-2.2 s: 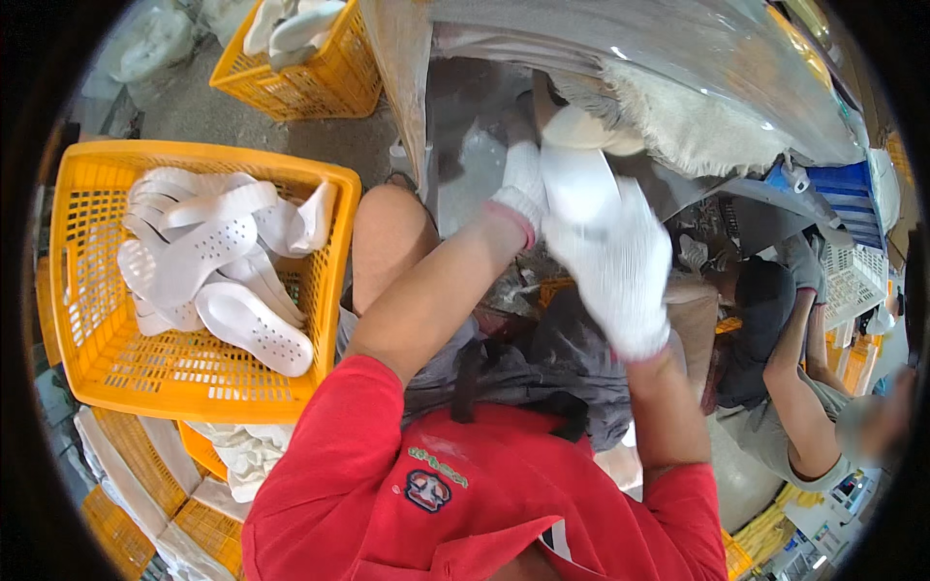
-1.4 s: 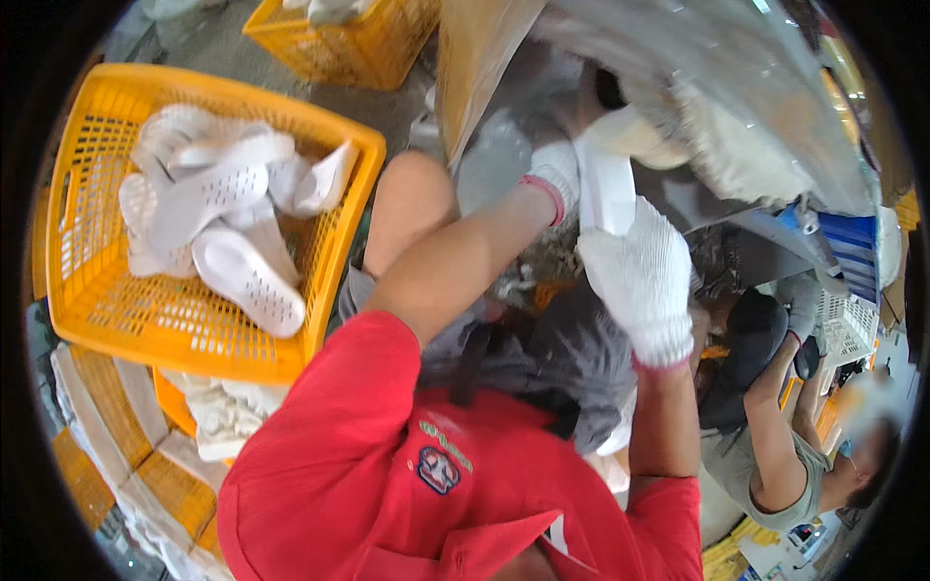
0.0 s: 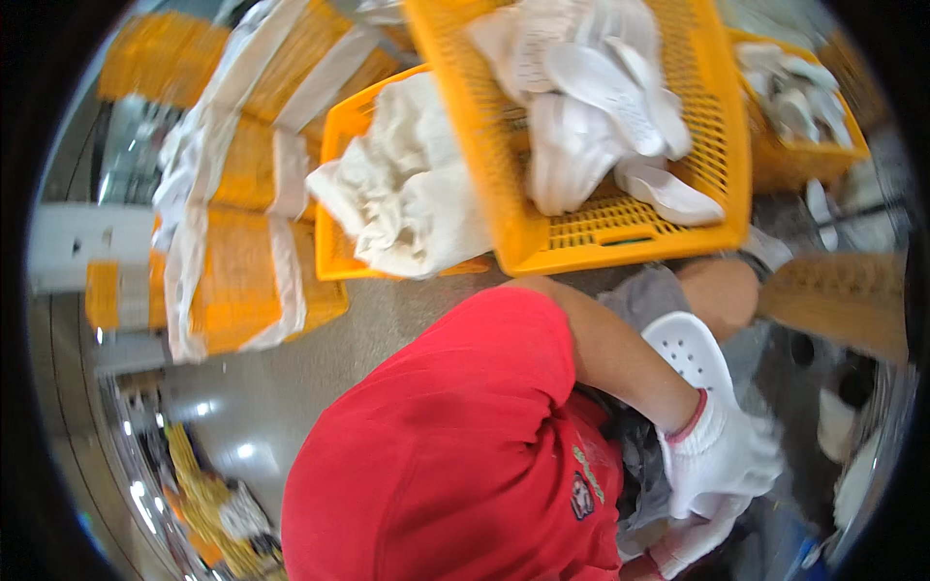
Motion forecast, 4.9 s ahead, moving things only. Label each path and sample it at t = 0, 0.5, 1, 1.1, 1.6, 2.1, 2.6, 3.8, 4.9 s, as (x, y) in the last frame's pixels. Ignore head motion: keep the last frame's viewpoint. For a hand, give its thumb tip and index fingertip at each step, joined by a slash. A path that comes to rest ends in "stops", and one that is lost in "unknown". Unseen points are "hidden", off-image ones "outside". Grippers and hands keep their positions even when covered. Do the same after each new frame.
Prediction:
white shoe sole: (697, 385) (777, 504) (783, 440) (777, 443) (793, 472) (778, 469) (793, 421) (757, 439) (767, 430)
left hand: (701, 510)/(751, 483) (803, 449)/(803, 462) (775, 414)/(782, 393) (774, 435)/(784, 417) (804, 432)/(804, 431) (801, 452)/(795, 452) (807, 371)/(805, 387) (798, 398)/(797, 408) (788, 374)/(784, 378)
right hand: (740, 506)/(745, 472) (757, 516)/(770, 518) (807, 459)/(808, 451) (806, 454)/(809, 448) (778, 475)/(795, 497) (739, 483)/(781, 471) (768, 431)/(795, 418) (737, 435)/(770, 444) (739, 431)/(754, 451)

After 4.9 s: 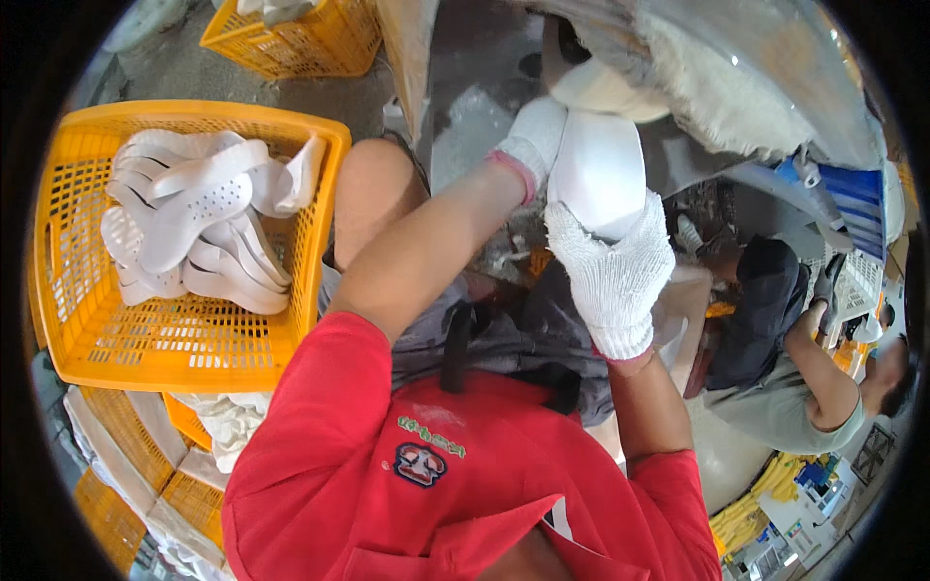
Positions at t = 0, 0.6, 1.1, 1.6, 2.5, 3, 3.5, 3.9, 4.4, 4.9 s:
white shoe sole: (599, 171) (572, 153) (579, 178) (590, 201) (580, 182) (569, 215) (592, 206) (582, 175) (597, 223) (582, 234)
left hand: (561, 101)/(568, 104) (547, 81)/(587, 105) (563, 62)/(581, 69) (614, 191)/(590, 133) (601, 161)/(572, 101) (602, 180)/(580, 133) (614, 152)/(604, 114) (585, 114)/(590, 107) (625, 191)/(615, 141) (531, 137)/(577, 139)
right hand: (558, 233)/(604, 214) (537, 180)/(591, 157) (550, 198)/(570, 164) (574, 248)/(573, 219) (587, 173)/(544, 182) (586, 218)/(552, 248) (597, 205)/(540, 229) (571, 175)/(519, 201) (616, 220)/(590, 219) (569, 299)/(610, 269)

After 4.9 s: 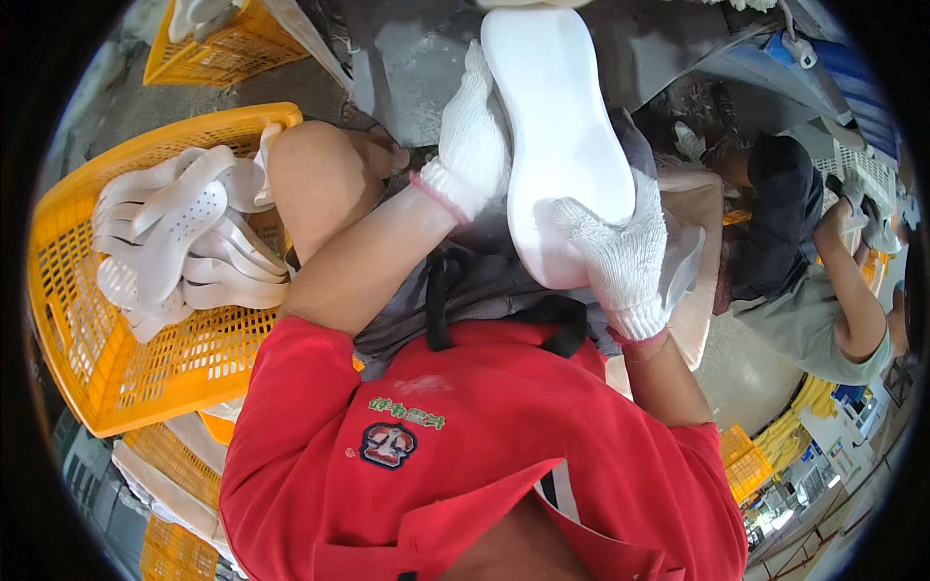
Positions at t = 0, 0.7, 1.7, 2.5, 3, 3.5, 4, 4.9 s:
white shoe sole: (559, 145) (586, 116) (523, 67) (544, 129) (490, 41) (590, 155) (597, 97) (576, 154)
left hand: (474, 54)/(530, 47) (518, 28)/(556, 34) (487, 10)/(503, 31) (504, 41)/(521, 63) (455, 7)/(471, 17) (479, 25)/(539, 26) (485, 3)/outside (481, 33)/(514, 24)
right hand: (561, 219)/(602, 180) (592, 180)/(591, 148) (512, 70)/(523, 58) (569, 189)/(565, 153) (522, 35)/(515, 26) (635, 240)/(646, 192) (654, 202)/(652, 156) (599, 273)/(634, 194)

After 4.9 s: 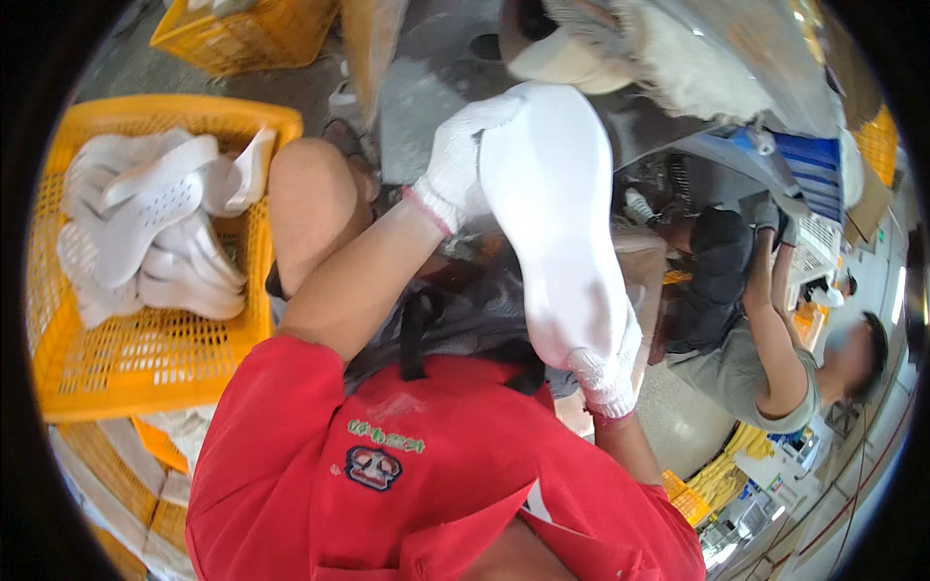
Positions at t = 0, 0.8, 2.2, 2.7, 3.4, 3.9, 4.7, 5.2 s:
white shoe sole: (557, 218) (613, 284) (558, 209) hidden hidden hidden hidden hidden
large orange plastic basket: (160, 259) (160, 259) (160, 259) (126, 250) (100, 349) (123, 331) (117, 313) (117, 313)
left hand: (494, 93)/(524, 92) (571, 300)/(607, 261) (534, 147)/(525, 149) unknown
right hand: (566, 322)/(597, 256) (635, 301)/(590, 267) (534, 235)/(562, 188) (585, 254)/(593, 236) (587, 230)/(599, 206) (567, 249)/(586, 224) (529, 276)/(531, 251) (526, 270)/(525, 246)

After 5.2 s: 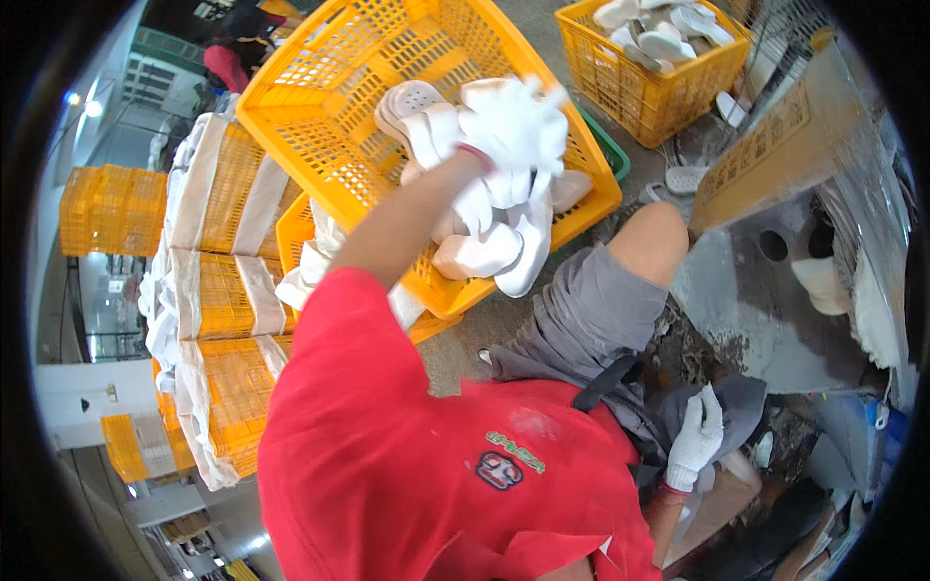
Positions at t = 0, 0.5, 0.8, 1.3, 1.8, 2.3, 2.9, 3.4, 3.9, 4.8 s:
white shoe sole: (516, 109) (518, 96) (759, 375) (806, 371) (758, 315) (813, 373) (788, 357) (774, 301) (737, 350) (769, 298)
left hand: (554, 133)/(553, 89) (422, 66)/(443, 29) (740, 312)/(747, 311) (801, 300)/(809, 315) (748, 301)/(756, 266) (807, 326)/(802, 328) (804, 338)/(796, 339) (778, 241)/(791, 264) (775, 273)/(783, 297) (771, 258)/(780, 280)
right hand: (696, 406)/(707, 391) (714, 417)/(736, 397) (756, 474)/(777, 460) (797, 396)/(807, 388) (814, 328)/(815, 318) (798, 378)/(824, 387) (787, 363)/(808, 357) (751, 319)/(776, 291) (751, 320)/(765, 295) (751, 295)/(778, 300)

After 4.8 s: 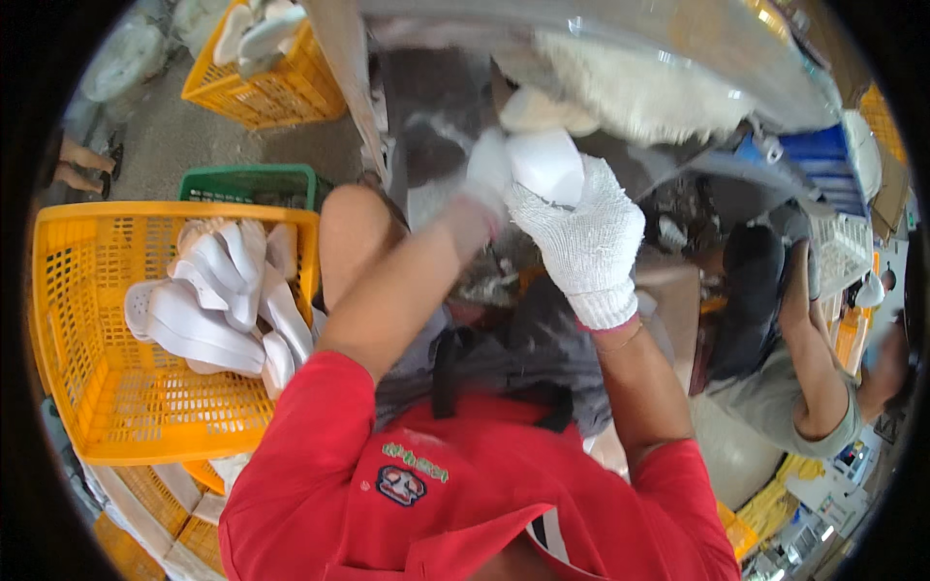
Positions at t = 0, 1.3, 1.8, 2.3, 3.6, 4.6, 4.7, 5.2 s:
white shoe sole: (546, 164) (571, 213) hidden hidden hidden hidden hidden hidden
white shoe sole: hidden hidden hidden (193, 329) (422, 358) (690, 206) (663, 161) (580, 179)
stack of white shoe soles: hidden hidden (214, 275) (217, 323) (220, 325) (248, 306) stops
left hand: (522, 114)/(550, 124) (516, 118)/(552, 112) (242, 272)/(229, 274) (252, 360)/(245, 357) (137, 371)/(144, 377) (642, 143)/(643, 145) (630, 133)/(624, 121) (557, 177)/(512, 137)
right hand: (518, 191)/(555, 164) (615, 265)/(605, 239) (641, 325)/(642, 304) (248, 363)/(184, 264) (490, 309)/(473, 270) (704, 238)/(720, 207) (695, 191)/(697, 164) (652, 138)/(643, 130)

